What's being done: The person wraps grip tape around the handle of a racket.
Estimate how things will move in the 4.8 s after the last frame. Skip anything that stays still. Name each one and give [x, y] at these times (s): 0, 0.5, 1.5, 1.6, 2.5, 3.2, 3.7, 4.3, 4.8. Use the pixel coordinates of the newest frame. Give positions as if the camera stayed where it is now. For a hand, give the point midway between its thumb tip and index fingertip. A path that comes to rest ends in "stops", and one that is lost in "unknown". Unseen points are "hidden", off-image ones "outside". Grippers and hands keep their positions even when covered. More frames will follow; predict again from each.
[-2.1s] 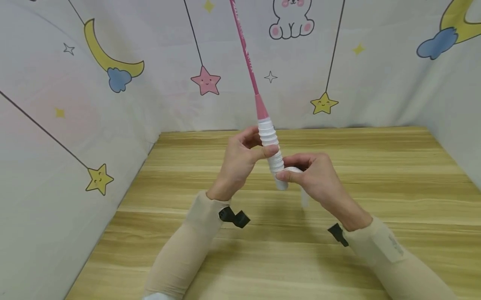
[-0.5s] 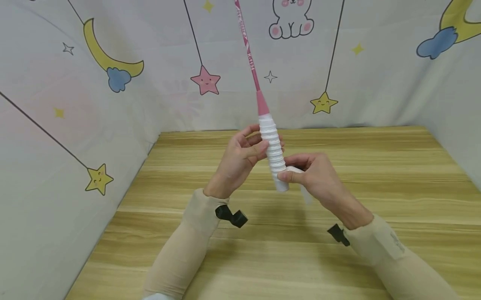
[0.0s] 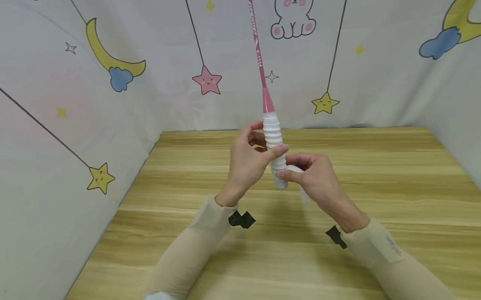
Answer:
pink badminton racket: [268, 102] [261, 100] [259, 97] [260, 96] [256, 96] [255, 96] [263, 95] [262, 98] [257, 97]
white grip tape: [278, 161] [274, 158] [273, 155] [274, 153] [272, 153] [271, 153] [275, 152] [273, 156] [271, 154]
left hand: [273, 136] [267, 136] [265, 132] [265, 132] [268, 131] [263, 130] [267, 132] [270, 137] [267, 136]

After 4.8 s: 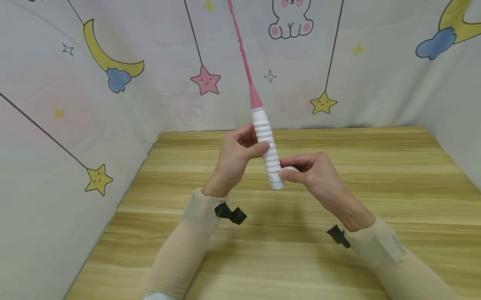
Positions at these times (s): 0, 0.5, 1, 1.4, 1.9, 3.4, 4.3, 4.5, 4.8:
pink badminton racket: [255, 97] [252, 96] [251, 97] [245, 97] [248, 98] [252, 93] [255, 89] stops
white grip tape: [270, 154] [270, 153] [270, 152] [267, 150] [267, 152] [269, 154] [268, 147] stops
left hand: [265, 136] [261, 130] [264, 130] [260, 130] [259, 129] [267, 134] [260, 128] stops

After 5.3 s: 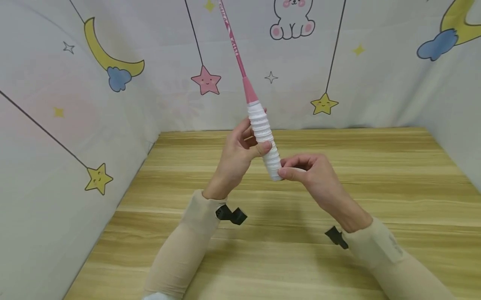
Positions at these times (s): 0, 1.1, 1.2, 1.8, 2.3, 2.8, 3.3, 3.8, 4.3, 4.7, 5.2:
pink badminton racket: [250, 92] [251, 87] [252, 86] [251, 89] [247, 90] [249, 88] [251, 88] [250, 87] [249, 89] [242, 94] [238, 99]
white grip tape: [271, 154] [269, 145] [269, 144] [269, 153] [267, 154] [266, 147] [266, 146] [265, 144] [269, 143] stops
right hand: [275, 171] [274, 171] [274, 170] [272, 173] [272, 173] [269, 173] [271, 175] [270, 174] [274, 169] [279, 165] [285, 156]

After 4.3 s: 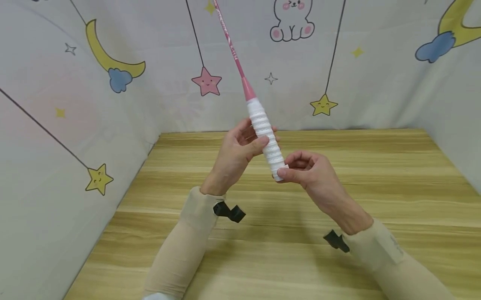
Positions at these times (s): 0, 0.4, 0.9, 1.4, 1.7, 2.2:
pink badminton racket: [249, 90] [242, 95] [238, 100] [239, 119] [244, 134] [255, 146]
white grip tape: [269, 143] [268, 143] [271, 141] [282, 145] [288, 146] [296, 150]
left hand: [263, 128] [262, 128] [263, 129] [247, 123] [251, 134] [251, 142]
right hand: [274, 169] [279, 165] [285, 156] [301, 152] [310, 147] [317, 147]

